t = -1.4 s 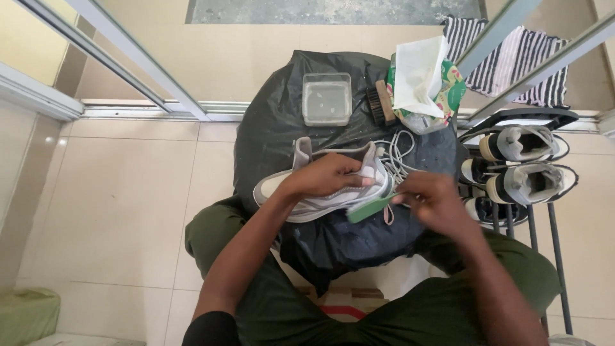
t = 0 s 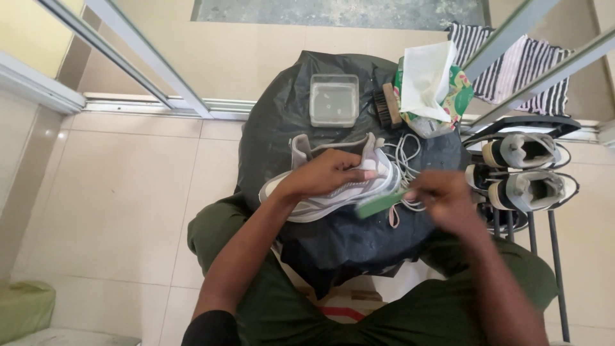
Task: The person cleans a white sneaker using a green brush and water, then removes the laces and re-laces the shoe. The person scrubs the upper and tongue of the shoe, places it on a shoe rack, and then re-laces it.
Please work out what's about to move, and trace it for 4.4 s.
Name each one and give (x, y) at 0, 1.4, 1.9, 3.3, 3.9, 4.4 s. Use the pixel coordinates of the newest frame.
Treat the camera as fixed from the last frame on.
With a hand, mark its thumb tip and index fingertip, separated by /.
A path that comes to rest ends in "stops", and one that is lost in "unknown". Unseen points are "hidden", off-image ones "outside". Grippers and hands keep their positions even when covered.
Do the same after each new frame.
white and grey sneaker: (330, 189) (329, 190) (334, 184) (335, 178) (334, 184) (336, 217)
green brush: (382, 203) (370, 209) (369, 203) (375, 192) (429, 140) (378, 170)
left hand: (375, 174)/(350, 182) (368, 180)/(354, 186) (369, 176)/(359, 182) (363, 163)/(357, 172) (362, 183)/(346, 186) (360, 252)/(365, 246)
right hand: (412, 189)/(405, 198) (389, 200)/(395, 202) (392, 194)/(398, 199) (405, 186)/(407, 185) (450, 152)/(452, 154) (398, 172)/(413, 165)

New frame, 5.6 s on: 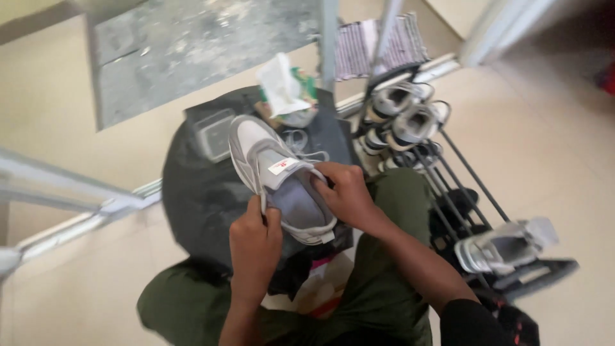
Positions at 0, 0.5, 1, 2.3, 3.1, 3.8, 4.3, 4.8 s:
white and grey sneaker: (283, 180) (434, 154) (449, 180) (459, 196) (442, 208) (452, 192) stops
white and grey sneaker: (504, 247) (504, 247) (504, 247) (504, 247) (504, 247) (534, 200) (511, 217) (517, 217)
left hand: (269, 210)/(267, 222) (413, 159)/(408, 156) (441, 169)/(437, 165) (465, 192)/(486, 174) (474, 186)/(479, 176) (508, 207)/(516, 202) (471, 219)/(471, 219) (472, 222)/(469, 222)
right hand: (312, 175)/(314, 180) (458, 169)/(455, 171) (470, 190)/(464, 197) (480, 203)/(500, 182) (481, 202)/(487, 193) (522, 213)/(528, 206) (477, 242)/(477, 245) (491, 242)/(488, 246)

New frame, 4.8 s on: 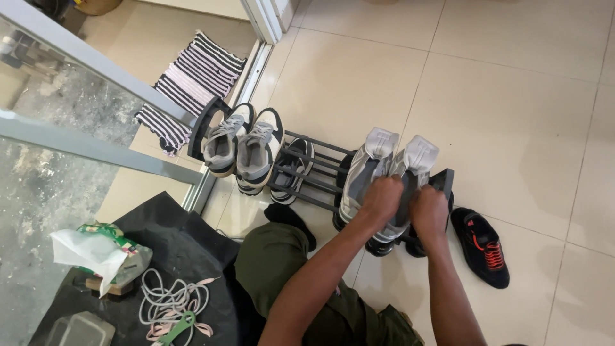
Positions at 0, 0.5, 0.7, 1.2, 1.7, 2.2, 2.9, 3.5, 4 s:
white and grey sneaker: (406, 192) (369, 227) (268, 302) outside outside outside outside outside outside
green brush: (176, 330) (176, 330) (176, 330) (176, 330) (176, 330) (176, 330) (162, 322) (97, 310) (83, 335)
left hand: (395, 188)/(393, 188) (370, 194)/(365, 195) (312, 223)/(310, 230) outside outside outside outside outside outside
right hand: (420, 195)/(421, 197) (413, 192)/(419, 196) (356, 210)/(367, 226) (178, 334)/(186, 331) outside/(164, 343) outside (182, 313)/(172, 306) (128, 299)/(120, 294) (138, 282)/(138, 278)

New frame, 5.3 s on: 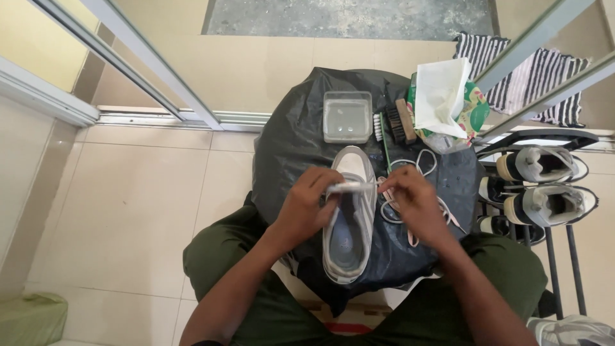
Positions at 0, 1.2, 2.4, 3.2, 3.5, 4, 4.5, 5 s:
left hand: (339, 192)/(345, 181) (341, 211)/(364, 193) (337, 219)/(365, 199) (364, 199)/(356, 171) (354, 208)/(355, 177) (360, 206)/(361, 184) (360, 202)/(360, 180) (355, 202)/(360, 181)
right hand: (394, 186)/(380, 190) (391, 210)/(399, 219) (376, 192)/(377, 194) (386, 188)/(378, 182) (382, 190)/(380, 186) (372, 179)/(366, 181) (369, 177)/(362, 184) (363, 195)/(359, 187)

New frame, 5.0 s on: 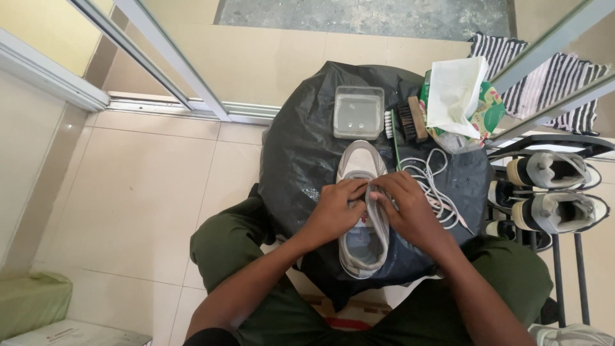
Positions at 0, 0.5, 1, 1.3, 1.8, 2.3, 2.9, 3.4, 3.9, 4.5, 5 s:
left hand: (363, 198)/(370, 177) (362, 193)/(372, 181) (365, 201)/(366, 177) (365, 196)/(365, 176) (365, 184)/(370, 167) (365, 186)/(368, 159) (366, 190)/(365, 176) (366, 190)/(360, 185) (366, 187)/(362, 187) stops
right hand: (372, 192)/(368, 183) (371, 224)/(366, 186) (372, 204)/(375, 200) (377, 200)/(375, 197) (378, 199)/(384, 202) (376, 196)/(382, 201) (378, 198)/(384, 203) (379, 194)/(382, 201) (379, 194)/(385, 202) (386, 197)/(386, 199) (372, 191)/(377, 195)

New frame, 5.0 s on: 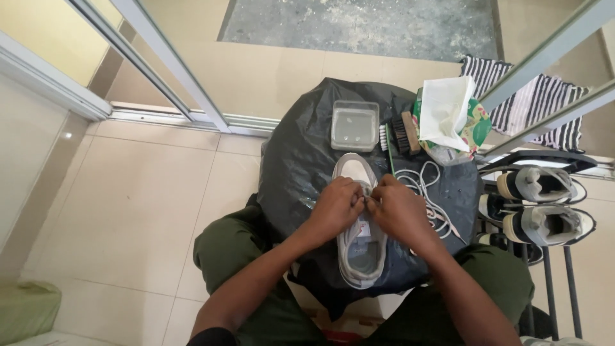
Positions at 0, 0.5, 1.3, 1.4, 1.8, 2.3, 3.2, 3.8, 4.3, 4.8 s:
white and grey sneaker: (359, 220) (363, 218) (353, 224) (353, 224) (353, 224) (353, 224) (360, 226) (356, 234) (355, 255) (355, 255)
grey shoelace: (423, 196) (415, 191) (383, 189) (384, 187) (406, 194) (383, 193) (381, 211) (360, 278) (346, 204) (366, 305)
left hand: (361, 200)/(358, 200) (348, 206)/(348, 205) (220, 134)/(222, 138) (225, 115)/(227, 116) (300, 134)/(295, 131) (367, 173)/(371, 162) (356, 204)/(362, 194) (328, 186)/(357, 189) (305, 88)/(368, 103) (474, 213)/(426, 200)
right hand: (368, 201)/(373, 205) (379, 198)/(384, 203) (400, 192)/(407, 205) (417, 188)/(420, 200) (462, 206)/(454, 192) (366, 225)/(367, 205) (386, 212)/(388, 211) (387, 214)/(389, 215) (385, 221)/(383, 219) (488, 237)/(476, 232)

